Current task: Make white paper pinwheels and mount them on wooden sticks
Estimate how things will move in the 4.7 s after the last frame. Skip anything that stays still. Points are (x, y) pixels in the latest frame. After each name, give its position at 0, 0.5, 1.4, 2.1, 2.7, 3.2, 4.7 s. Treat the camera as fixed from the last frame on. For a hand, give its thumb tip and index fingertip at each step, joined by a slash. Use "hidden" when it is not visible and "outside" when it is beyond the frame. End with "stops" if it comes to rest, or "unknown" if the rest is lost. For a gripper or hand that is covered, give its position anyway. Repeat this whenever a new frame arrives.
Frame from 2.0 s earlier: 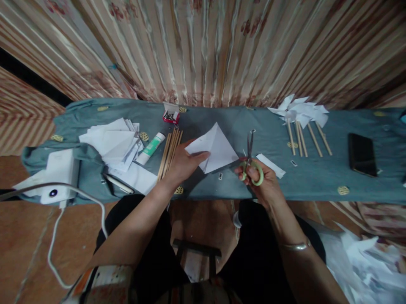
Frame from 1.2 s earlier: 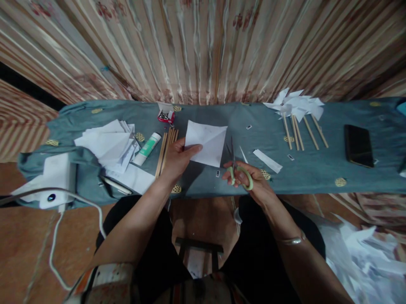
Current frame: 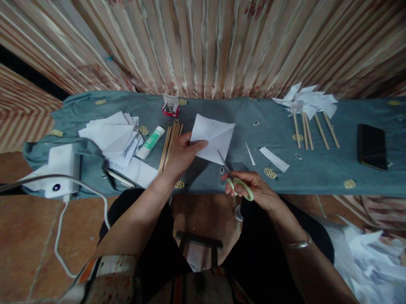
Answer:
white paper square: (213, 139) (212, 138) (215, 141) (216, 142) (216, 143) (216, 143) (226, 157)
green-handled scissors: (233, 177) (232, 177) (232, 175) (232, 176) (232, 175) (231, 175) (256, 149)
left hand: (209, 143)/(206, 139) (208, 142)/(206, 138) (212, 145)/(210, 141) (213, 147)/(210, 142) (213, 148)/(210, 143) (213, 147)/(210, 144) (226, 160)/(216, 139)
right hand: (231, 190)/(223, 180) (227, 188)/(222, 180) (226, 188)/(222, 179) (227, 186)/(221, 178) (226, 187)/(220, 179) (226, 185)/(222, 178) (237, 159)/(244, 151)

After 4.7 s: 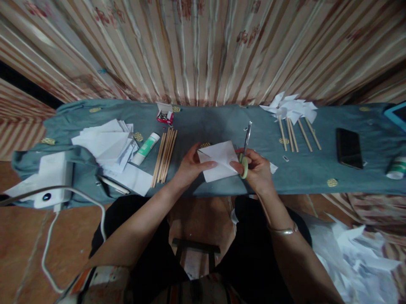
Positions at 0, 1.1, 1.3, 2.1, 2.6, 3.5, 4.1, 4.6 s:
white paper square: (219, 161) (203, 135) (206, 139) (208, 142) (207, 142) (210, 145) stops
green-handled scissors: (246, 153) (227, 180) (226, 179) (226, 179) (226, 177) stops
left hand: (218, 164)/(209, 144) (197, 142)/(194, 143) (199, 145)/(198, 147) (202, 147)/(200, 149) (202, 147)/(199, 150) (204, 149)/(202, 152) (205, 150)/(201, 155) (204, 151)/(200, 156)
right hand: (229, 163)/(235, 155) (224, 189)/(217, 184) (222, 188)/(216, 183) (221, 189)/(216, 183) (221, 188)/(217, 184) (221, 187)/(217, 183) stops

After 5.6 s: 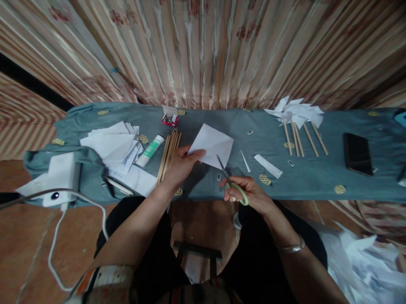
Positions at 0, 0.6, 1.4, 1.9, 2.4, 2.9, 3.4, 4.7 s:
white paper square: (212, 146) (223, 165) (226, 153) (223, 153) (210, 141) (215, 144) (216, 145) (217, 147)
green-handled scissors: (230, 182) (257, 160) (252, 155) (247, 162) (235, 183) stops
left hand: (206, 152)/(204, 154) (217, 168)/(214, 167) (225, 165)/(221, 164) (217, 159)/(214, 162) (205, 148)/(201, 150) (209, 152)/(205, 154) (210, 153)/(206, 155) (212, 155)/(207, 156)
right hand: (224, 192)/(220, 189) (243, 167)/(242, 159) (234, 159)/(239, 155) (231, 167)/(234, 163) (230, 186)/(220, 185) (230, 188)/(220, 188) (229, 189)/(221, 188) (226, 189)/(223, 187)

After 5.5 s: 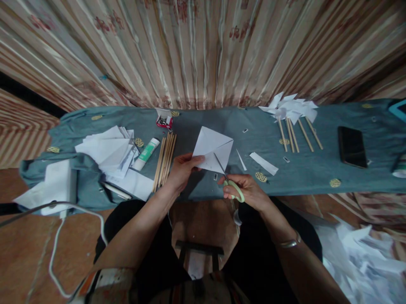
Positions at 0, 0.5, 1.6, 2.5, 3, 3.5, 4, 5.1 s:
white paper square: (213, 149) (212, 150) (199, 141) (206, 161) stops
green-handled scissors: (228, 180) (228, 180) (231, 183) (240, 160) (239, 162) (239, 162) (235, 160) (239, 160)
green and white glue stick: (147, 153) (147, 153) (147, 153) (147, 153) (147, 153) (147, 153) (146, 154) (203, 172)
white glue stick cap: (139, 164) (139, 164) (139, 164) (139, 164) (139, 164) (139, 164) hidden (182, 180)
left hand: (207, 158)/(204, 158) (207, 158)/(204, 159) (198, 151)/(193, 151) (199, 168)/(200, 171) (192, 174)/(193, 158) (180, 176)/(184, 169) (154, 167)/(159, 163) (194, 184)/(196, 171)
right hand: (222, 189)/(219, 186) (221, 188)/(219, 187) (221, 190)/(226, 183) (240, 167)/(246, 160) (242, 168)/(245, 164) (241, 168)/(245, 166) (235, 165)/(239, 161) (204, 167)/(203, 164)

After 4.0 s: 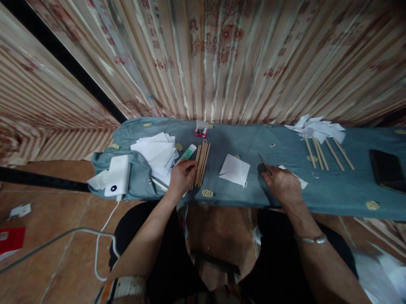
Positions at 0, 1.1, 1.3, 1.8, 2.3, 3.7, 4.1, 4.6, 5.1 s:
green and white glue stick: (187, 155) (241, 174) (246, 172) (258, 168) (252, 166) (247, 169) (244, 169) (253, 169) (256, 161)
white glue stick cap: hidden (224, 178) (229, 175) (216, 162) (218, 159) stops
left hand: (195, 167)/(198, 164) (234, 182)/(233, 172) (236, 181)/(233, 172) (219, 165)/(221, 158) (236, 168)/(235, 154) (237, 167)/(234, 161) (239, 170)/(234, 160) (243, 175)/(238, 170) (242, 193)/(243, 174)
right hand: (265, 173)/(267, 170) (247, 168)/(241, 167) (255, 165)/(251, 165) (268, 164)/(265, 164) (264, 165)/(263, 163) (255, 168)/(254, 166) (252, 169)/(251, 168) (253, 168)/(250, 164) (249, 160)/(250, 161)

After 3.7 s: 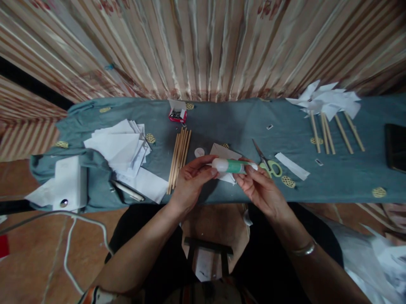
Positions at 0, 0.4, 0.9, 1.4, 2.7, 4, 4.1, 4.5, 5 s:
green and white glue stick: (235, 167) (231, 168) (243, 167) (247, 154) (235, 155) (233, 162) (233, 162) (236, 162) (239, 160)
left hand: (219, 170)/(217, 159) (223, 175)/(216, 159) (229, 177)/(224, 168) (230, 192)/(232, 170) (226, 190)/(229, 170) stops
right hand: (246, 166)/(245, 161) (242, 167)/(241, 163) (243, 167)/(240, 159) (237, 153)/(239, 153) (221, 163)/(229, 159) (219, 170)/(221, 161) (219, 170)/(221, 160) (221, 171)/(226, 160) (223, 168)/(229, 161)

